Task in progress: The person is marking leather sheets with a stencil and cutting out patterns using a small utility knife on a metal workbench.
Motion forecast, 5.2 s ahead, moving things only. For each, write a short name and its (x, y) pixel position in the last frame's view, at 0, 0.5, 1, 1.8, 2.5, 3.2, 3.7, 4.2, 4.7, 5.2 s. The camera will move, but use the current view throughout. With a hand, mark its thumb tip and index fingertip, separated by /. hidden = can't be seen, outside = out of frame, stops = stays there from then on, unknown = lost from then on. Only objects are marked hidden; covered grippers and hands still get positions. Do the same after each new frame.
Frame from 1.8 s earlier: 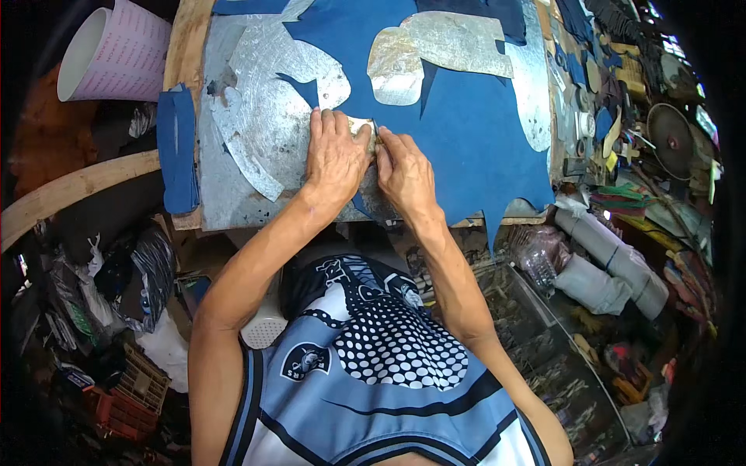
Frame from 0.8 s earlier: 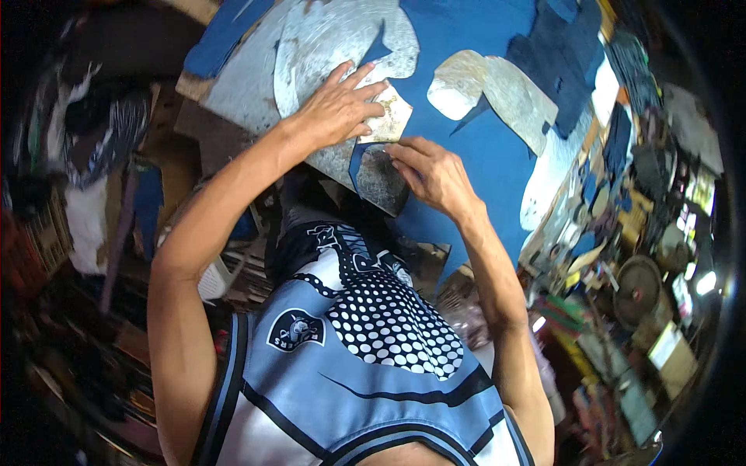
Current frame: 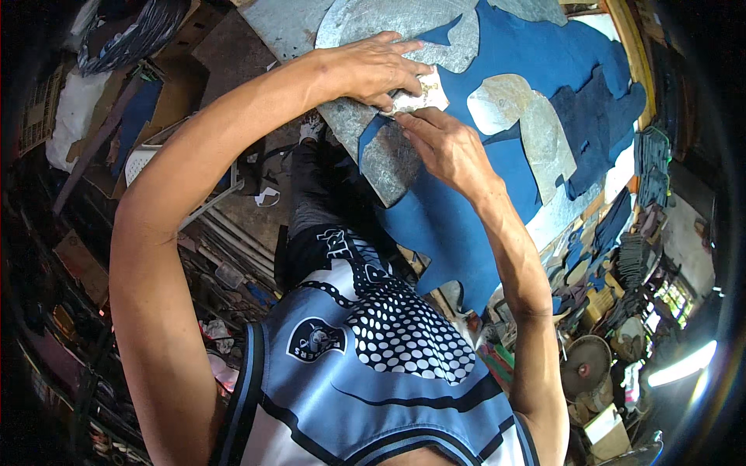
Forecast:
small utility knife: (394, 119) (405, 122) (425, 137) (475, 190) (466, 228) (467, 237) (436, 219) (497, 291) (587, 299) (550, 286)
small angular metal stencil: (420, 93) (420, 93) (420, 93) (420, 93) (414, 101) (385, 61) (415, 176) (504, 270) (595, 281) (576, 265)
left hand: (383, 103)/(415, 92) (383, 98)/(414, 97) (384, 120)/(409, 114) (375, 118)/(414, 102) (414, 92)/(420, 70) (375, 47)/(395, 31) (403, 159)/(425, 140) (417, 211)/(439, 191) (407, 210)/(426, 189) (409, 219)/(429, 195)
right hand: (412, 136)/(404, 120) (421, 136)/(414, 123) (443, 154)/(437, 139) (485, 179)/(482, 166) (493, 230)/(489, 213) (494, 238)/(490, 222) (428, 207)/(426, 199) (502, 281)/(502, 273) (591, 294)/(593, 290) (554, 278)/(553, 272)

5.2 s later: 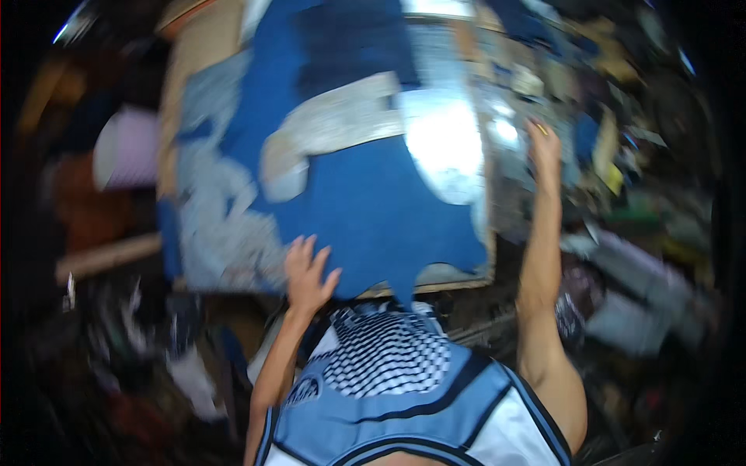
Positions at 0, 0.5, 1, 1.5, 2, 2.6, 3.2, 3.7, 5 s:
small utility knife: (541, 129) (347, 178) (347, 198) (422, 278) (481, 282) (503, 207) (433, 40) (463, 48) (417, 236)
rounded oval metal stencil: (283, 167) (283, 167) (222, 184) (382, 258) (473, 231) (480, 151) (472, 146) stops
large arch-shaped notched metal stencil: (342, 114) (342, 114) (342, 114) (342, 114) (342, 114) (342, 114) (342, 114) (368, 107) (351, 102)
large blue leather sheet: (350, 181) (350, 181) (350, 181) (350, 181) (350, 181) (350, 181) (350, 181) (337, 178) (312, 176)
dark navy leather piece: (353, 47) (353, 47) (353, 47) (353, 47) (353, 47) (353, 47) (353, 47) (388, 41) (383, 45)
left hand: (337, 272)/(326, 250) (308, 189)/(271, 169) (232, 205)/(215, 188) (353, 288)/(333, 240) (406, 244)/(396, 207) (304, 221)/(279, 202) (260, 219)/(264, 212) (272, 180)/(270, 176) (247, 230)/(241, 234)
right hand: (528, 121)/(527, 117) (343, 181)/(344, 157) (316, 187)/(329, 172) (416, 248)/(422, 244) (496, 258)/(500, 262) (498, 175)/(498, 176) (417, 48)/(436, 62) (442, 31)/(455, 36) (411, 235)/(414, 222)

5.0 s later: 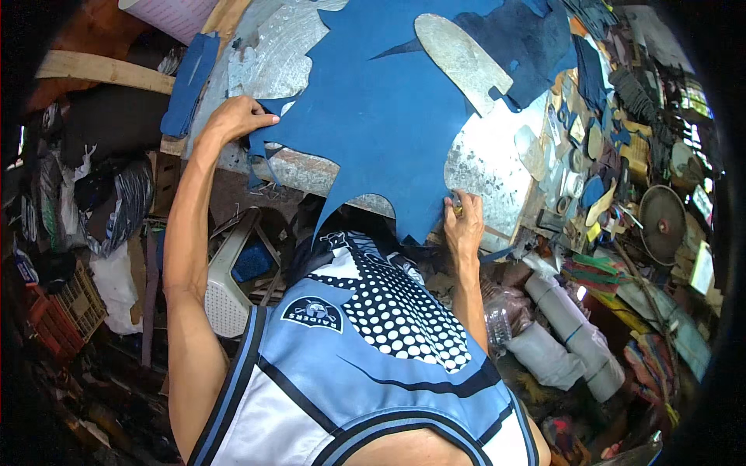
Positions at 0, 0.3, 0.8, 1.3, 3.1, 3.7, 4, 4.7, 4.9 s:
small utility knife: (456, 204) (464, 203) (482, 191) (509, 203) (510, 130) (393, 226) (449, 220) (473, 226) (484, 232)
large arch-shaped notched metal stencil: (462, 61) (466, 65) (476, 70) (490, 83) (465, 65) (399, 145) (438, 156) (447, 163) (447, 163)
large blue leather sheet: (379, 99) (386, 97) (408, 99) (435, 112) (414, 92) stops
dark navy leather piece: (525, 44) (529, 53) (529, 74) (534, 77) hidden (498, 73) stops
thin blue leather strip: hidden (275, 105) (281, 104) (316, 109) stops
left hand: (275, 120)/(258, 123) (275, 122)/(241, 119) (264, 76)/(243, 75) (348, 148)/(340, 139) (352, 80)/(343, 51) (355, 147)/(353, 129) (395, 162)/(393, 143) (366, 69)/(353, 44) (377, 42)/(353, 16)
right hand: (450, 200)/(458, 190) (452, 199)/(464, 192) (472, 190)/(475, 188) (502, 200)/(503, 201) (507, 105)/(509, 107) (382, 221)/(384, 214) (440, 211)/(448, 200) (468, 218)/(476, 212) (484, 219)/(492, 214)

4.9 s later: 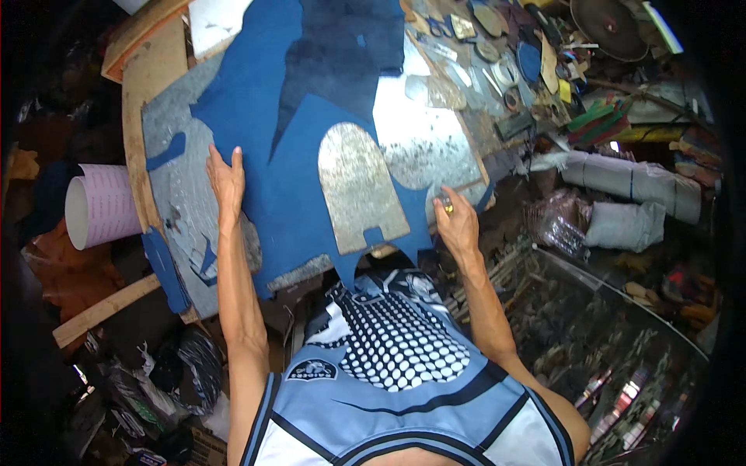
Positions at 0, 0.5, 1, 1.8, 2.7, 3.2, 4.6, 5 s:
small utility knife: (448, 207) (418, 65) (419, 54) (407, 208) (392, 219) (396, 216) (394, 217) (421, 196)
large arch-shaped notched metal stencil: (360, 188) (360, 192) (363, 194) (327, 174) (326, 175) (333, 165) (327, 165) (311, 183)
large blue leather sheet: (291, 151) (278, 150) (281, 156) (257, 153) stops
dark navy leather piece: (340, 61) (337, 47) (341, 50) (292, 66) stops
left hand: (236, 150)/(207, 148) (210, 109)/(197, 116) (203, 93)/(195, 92) (310, 250)/(299, 224) (307, 249)/(301, 225) (308, 247)/(304, 221) (312, 245)/(307, 224) (312, 241)/(308, 222)
right hand: (437, 198)/(443, 185) (401, 44)/(408, 51) (398, 38)/(401, 34) (393, 210)/(394, 183) (390, 226)/(380, 199) (393, 226)/(384, 196) (392, 223)/(383, 195) (405, 202)/(408, 184)

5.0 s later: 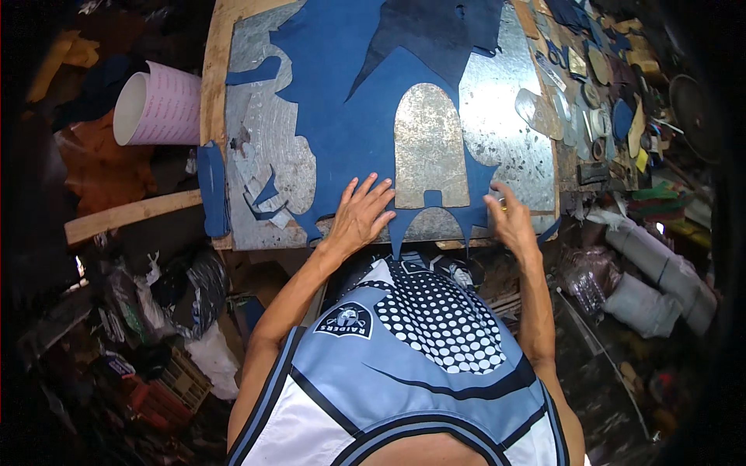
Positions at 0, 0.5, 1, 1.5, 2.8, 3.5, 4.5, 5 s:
small utility knife: (500, 202) (410, 128) (409, 121) (408, 118) (401, 249) (421, 211) (404, 200) (424, 202)
left hand: (389, 208)/(391, 189) (469, 131)/(448, 120) (466, 148)/(458, 128) (465, 147)/(454, 120) (385, 166)/(424, 136) (403, 191)/(408, 167) (402, 196)/(403, 154) (403, 192)/(403, 153)
right hand: (486, 202)/(492, 186) (403, 136)/(413, 122) (405, 118)/(414, 110) (402, 116)/(411, 111) (399, 252)/(406, 236) (437, 219)/(421, 207) (422, 204)/(408, 196) (442, 202)/(427, 195)

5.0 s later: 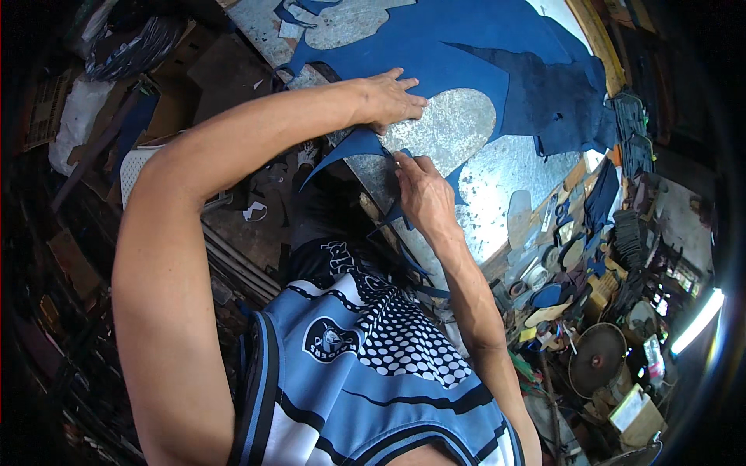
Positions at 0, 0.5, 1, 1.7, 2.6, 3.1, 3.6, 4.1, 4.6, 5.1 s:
small utility knife: (390, 157) (399, 167) (411, 180) (411, 187) (429, 212) (467, 174) (464, 165) (410, 208) (412, 224) (380, 334)
jagged blue leather offcut: hidden hidden hidden hidden hidden hidden hidden (440, 196) (431, 203) (393, 305)
left hand: (379, 135)/(416, 116) (387, 147)/(416, 113) (391, 148)/(418, 120) (406, 167)/(425, 138) (400, 176)/(421, 157) (396, 182)/(442, 154) (397, 180)/(447, 156) (397, 183)/(447, 154) (408, 159)/(449, 157) (406, 151)/(434, 141)
right hand: (403, 173)/(400, 156) (411, 180)/(407, 163) (419, 191)/(417, 175) (420, 204)/(419, 186) (441, 226)/(438, 210) (463, 180)/(473, 175) (461, 167)/(469, 167) (410, 207)/(422, 205) (407, 218)/(428, 226) (385, 319)/(391, 330)

